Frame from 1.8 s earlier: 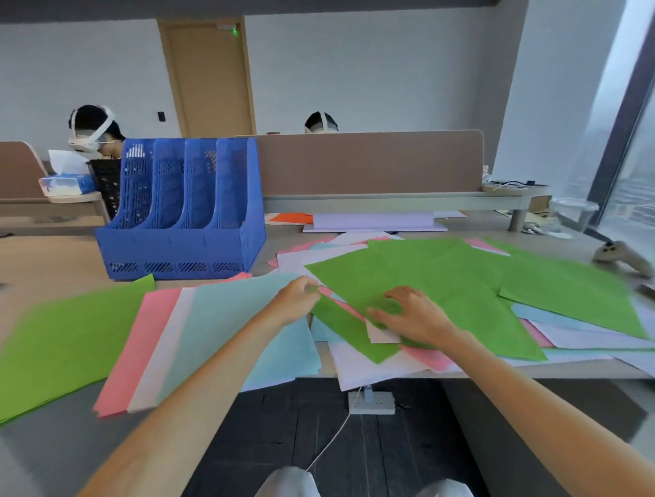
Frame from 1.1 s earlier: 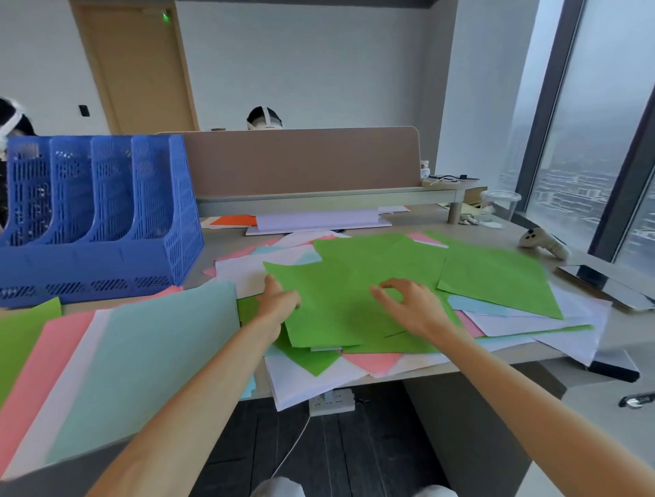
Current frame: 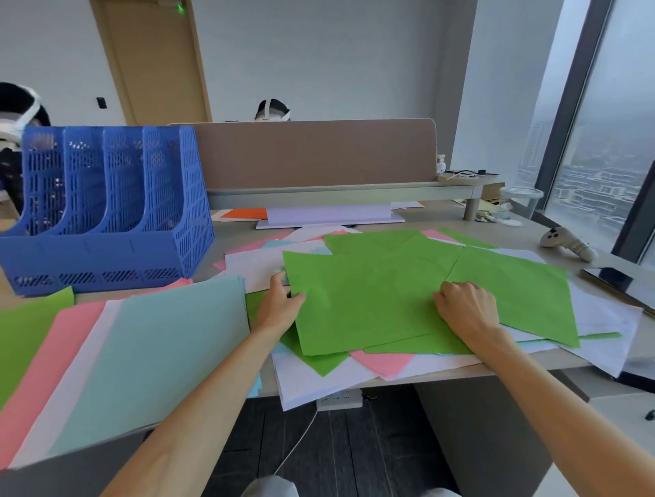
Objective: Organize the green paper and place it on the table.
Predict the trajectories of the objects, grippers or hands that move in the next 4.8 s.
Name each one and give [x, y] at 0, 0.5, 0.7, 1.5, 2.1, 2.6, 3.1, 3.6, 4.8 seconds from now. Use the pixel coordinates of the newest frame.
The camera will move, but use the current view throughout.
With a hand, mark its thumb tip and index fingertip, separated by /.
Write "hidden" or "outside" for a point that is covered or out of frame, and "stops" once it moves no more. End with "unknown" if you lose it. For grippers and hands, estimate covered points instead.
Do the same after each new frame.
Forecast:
stack of green paper: [363, 299] [357, 305] [363, 311] [349, 302] [371, 315] [369, 324] [362, 297] [329, 247] [305, 294]
left hand: [304, 293]/[291, 275] [301, 292]/[284, 277] [303, 288]/[282, 278] [305, 291]/[291, 278] [337, 289]/[305, 272] [328, 292]/[312, 280] [326, 267]/[303, 236] [295, 225]/[288, 215] [264, 279]/[268, 274]
right hand: [448, 294]/[454, 307] [351, 289]/[359, 299] [357, 298]/[373, 295] [405, 291]/[440, 284] [394, 281]/[409, 272] [391, 288]/[401, 271] [400, 260]/[423, 260] [363, 216]/[372, 210] [310, 261]/[319, 266]

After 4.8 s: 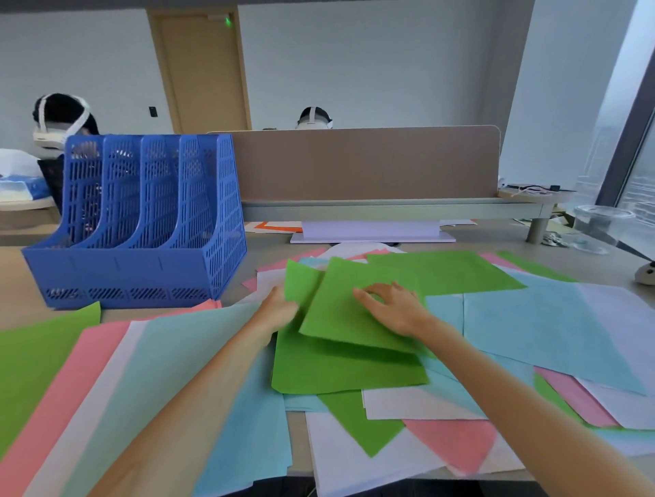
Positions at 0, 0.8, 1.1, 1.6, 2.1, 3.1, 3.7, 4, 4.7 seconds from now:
stack of green paper: [346, 330] [329, 326] [331, 330] [336, 329] [336, 313] [367, 274] [26, 326] outside outside
left hand: [298, 307]/[303, 301] [282, 305]/[265, 285] [284, 312]/[269, 296] [275, 298]/[281, 303] [301, 284]/[290, 261] [304, 251]/[302, 229] outside outside outside
right hand: [353, 292]/[361, 294] [401, 288]/[412, 287] [395, 269]/[393, 261] [354, 325]/[357, 300] [365, 297]/[374, 266] [423, 240]/[413, 225] [125, 241]/[129, 249] [71, 298]/[62, 300] [75, 322]/[93, 307]

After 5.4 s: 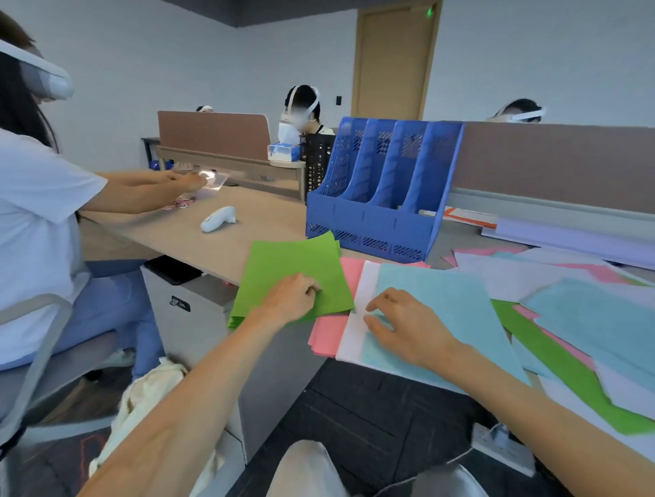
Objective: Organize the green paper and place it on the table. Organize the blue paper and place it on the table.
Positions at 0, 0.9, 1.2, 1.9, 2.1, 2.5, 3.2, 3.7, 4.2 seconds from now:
stack of green paper: [292, 275] [293, 277] [287, 272] [288, 288] [287, 291] [289, 297] [274, 282] stops
stack of light blue paper: [594, 323] [594, 323] [594, 323] [594, 323] [594, 323] [594, 323] [594, 323] [594, 323] outside
fanned pink, white and blue paper stack: [420, 318] [436, 277] [416, 318] [407, 317] stops
left hand: [310, 288]/[320, 288] [303, 287]/[319, 288] [294, 281]/[309, 276] [270, 264]/[258, 252] [270, 260]/[260, 247] [265, 268]/[260, 252] [347, 248]/[354, 241] [548, 308]/[541, 293] [567, 297]/[530, 286]
right hand: [367, 315]/[367, 307] [450, 284]/[438, 271] [402, 376]/[388, 356] [345, 256]/[353, 258] [337, 243]/[343, 246] [315, 244]/[312, 236] [395, 243]/[391, 237] [590, 346]/[609, 319] outside

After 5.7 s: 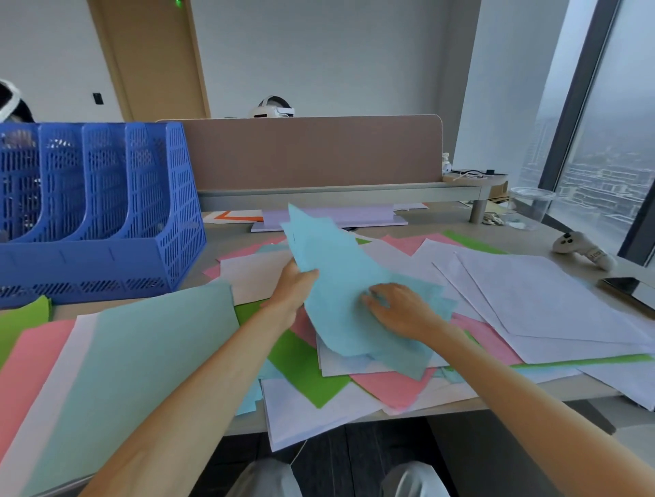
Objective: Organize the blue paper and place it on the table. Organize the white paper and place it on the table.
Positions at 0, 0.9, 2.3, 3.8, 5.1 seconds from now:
stack of light blue paper: [353, 292] [353, 185] [265, 253] [182, 360] [139, 364]
stack of white paper: [353, 362] [353, 362] [353, 362] [353, 362] [365, 311]
left hand: [319, 275]/[326, 260] [304, 159]/[294, 141] [185, 284]/[170, 245] [149, 331]/[133, 319] [293, 283]/[305, 276]
right hand: [364, 297]/[369, 298] [382, 225]/[392, 200] [307, 260]/[294, 257] [274, 309]/[271, 295] [396, 280]/[381, 257]

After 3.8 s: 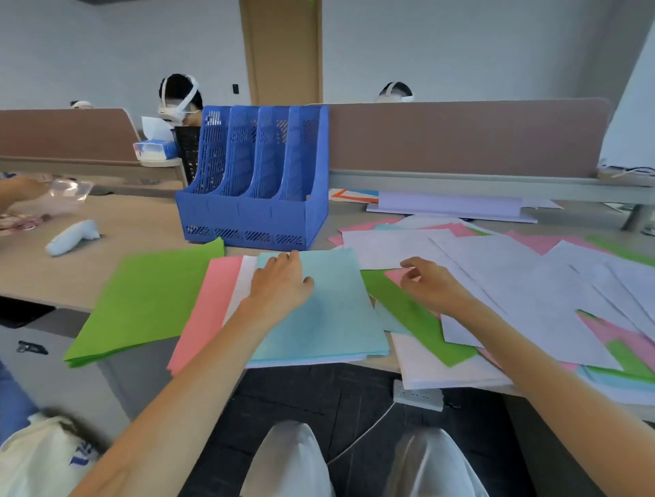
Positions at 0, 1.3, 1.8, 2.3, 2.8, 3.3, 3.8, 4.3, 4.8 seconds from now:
stack of light blue paper: [315, 305] [287, 297] stops
stack of white paper: [481, 292] [509, 289] [499, 288] [495, 291] [501, 293] [514, 299] [521, 299] [540, 300] [555, 297]
left hand: [306, 273]/[293, 262] [423, 257]/[434, 253] [420, 258]/[406, 263] [416, 264]/[403, 262] [436, 270]/[429, 267] [450, 272]/[442, 269] [450, 268]/[451, 266] [467, 274]/[477, 280] [461, 274]/[469, 282]
right hand: [405, 277]/[400, 265] [536, 272]/[519, 247] [473, 263]/[471, 255] [529, 296]/[548, 298] [578, 299]/[577, 314] [577, 303]/[578, 292] [595, 308]/[632, 299] [600, 304]/[620, 307] [561, 255]/[556, 273]

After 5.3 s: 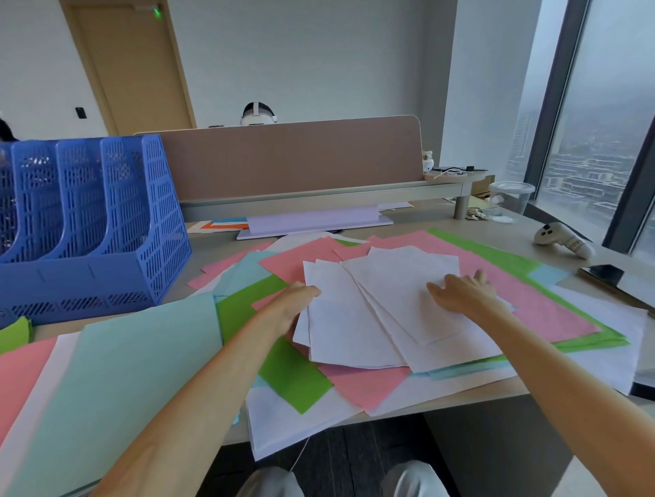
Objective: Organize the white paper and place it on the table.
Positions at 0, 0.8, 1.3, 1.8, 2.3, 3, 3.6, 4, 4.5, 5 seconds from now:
stack of white paper: [384, 307] [382, 286] [362, 201] [343, 220] [338, 235] [334, 218] [345, 256] [332, 236] [299, 220] [91, 339]
left hand: [319, 297]/[329, 302] [338, 280]/[337, 256] [307, 211]/[304, 211] [279, 197]/[275, 211] [274, 183]/[276, 184] [268, 202]/[266, 224] [292, 263]/[289, 270] [276, 259]/[276, 263] [246, 236]/[248, 246] [14, 366]/[25, 332]
right hand: [433, 281]/[451, 288] [413, 280]/[429, 267] [414, 215]/[414, 204] [382, 206]/[393, 187] [374, 179]/[388, 170] [393, 193]/[400, 196] [386, 256]/[386, 253] [383, 253]/[381, 243] [354, 226]/[353, 230] [175, 304]/[160, 315]

